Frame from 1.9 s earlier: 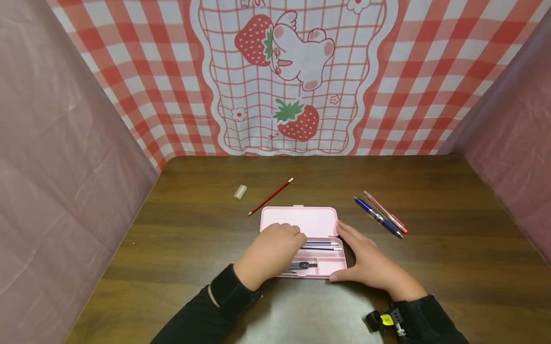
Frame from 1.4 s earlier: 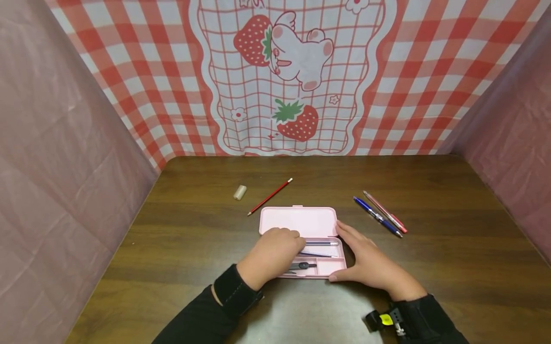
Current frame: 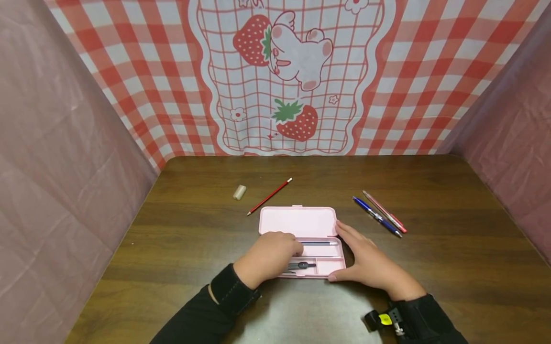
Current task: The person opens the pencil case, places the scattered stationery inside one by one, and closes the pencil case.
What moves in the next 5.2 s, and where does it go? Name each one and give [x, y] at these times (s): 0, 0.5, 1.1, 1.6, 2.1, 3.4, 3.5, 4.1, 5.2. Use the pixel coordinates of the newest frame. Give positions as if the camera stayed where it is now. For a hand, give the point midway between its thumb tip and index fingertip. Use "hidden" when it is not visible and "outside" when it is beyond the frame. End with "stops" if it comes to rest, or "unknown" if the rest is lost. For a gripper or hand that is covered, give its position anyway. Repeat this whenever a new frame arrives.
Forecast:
beige eraser: [239, 192] [239, 192] [239, 192] [242, 190] [242, 190] [248, 190] [251, 194] [265, 206] [322, 248]
left hand: [296, 255] [280, 232] [244, 191] [247, 188] [245, 191] [252, 193] [254, 196] [268, 209] [323, 250]

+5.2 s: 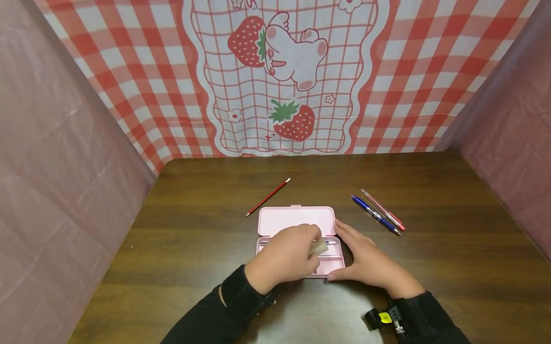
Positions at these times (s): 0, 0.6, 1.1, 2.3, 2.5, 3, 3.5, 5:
beige eraser: [319, 247] [329, 264] [331, 264] [330, 265] stops
left hand: [321, 249] [331, 261] [334, 262] [330, 264] [330, 264] [323, 250] [282, 203] [273, 196]

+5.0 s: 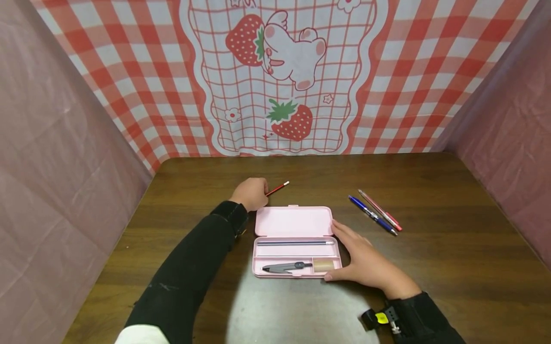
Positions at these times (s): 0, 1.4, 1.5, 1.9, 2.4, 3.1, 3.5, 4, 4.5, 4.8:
red pencil: [269, 194] [275, 207] [275, 209] [274, 217] [291, 230] [301, 250] [302, 253] [305, 246] [294, 246] [294, 246]
left hand: [271, 196] [276, 210] [277, 211] [276, 217] [290, 230] [302, 247] [302, 250] [301, 252] [284, 245] [266, 243]

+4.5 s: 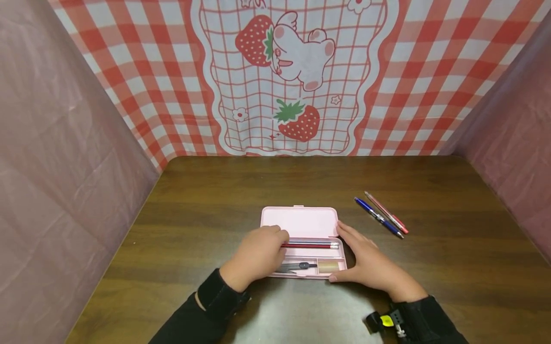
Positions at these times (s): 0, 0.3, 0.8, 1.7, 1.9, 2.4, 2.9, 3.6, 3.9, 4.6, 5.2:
blue pen: [379, 218] [379, 218] [379, 218] [378, 214] [379, 214] [377, 215] [376, 216] [372, 219] [362, 221] [330, 232] [308, 242]
left hand: [290, 245] [271, 243] [265, 247] stops
right hand: [335, 249] [336, 249] [336, 248] [375, 222] [376, 217] [382, 218] [381, 219] [372, 221] [363, 223] [334, 235] [316, 244]

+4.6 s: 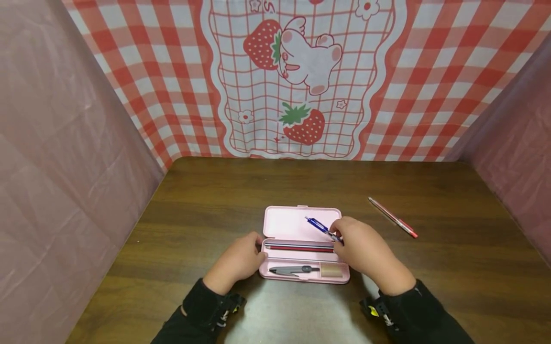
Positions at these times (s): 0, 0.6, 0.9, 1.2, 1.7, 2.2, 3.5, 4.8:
blue pen: [333, 236] [311, 245] [304, 246] [302, 246] [302, 253] stops
right hand: [338, 239] [319, 247] [314, 249] [310, 249] [309, 254] [314, 252] [391, 212] [388, 216]

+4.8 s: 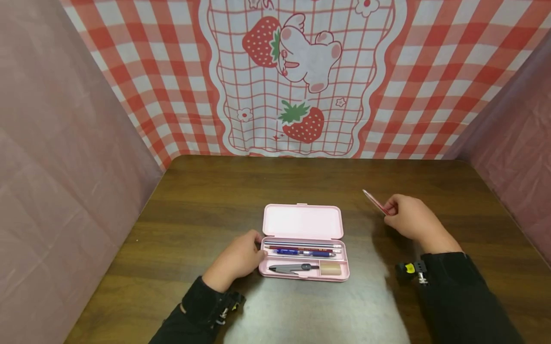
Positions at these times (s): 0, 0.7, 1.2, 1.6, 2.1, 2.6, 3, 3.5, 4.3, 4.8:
red and clear pen: [385, 210] [340, 219] [319, 233] [303, 246] [304, 253] stops
left hand: [269, 247] [268, 247] [269, 247] [269, 248] [269, 247] [268, 247] [269, 247] [268, 247] [273, 260] [272, 260]
right hand: [387, 214] [344, 223] [322, 236] [312, 250] [310, 252] [315, 254] [316, 253] [333, 227] [343, 207] [339, 205]

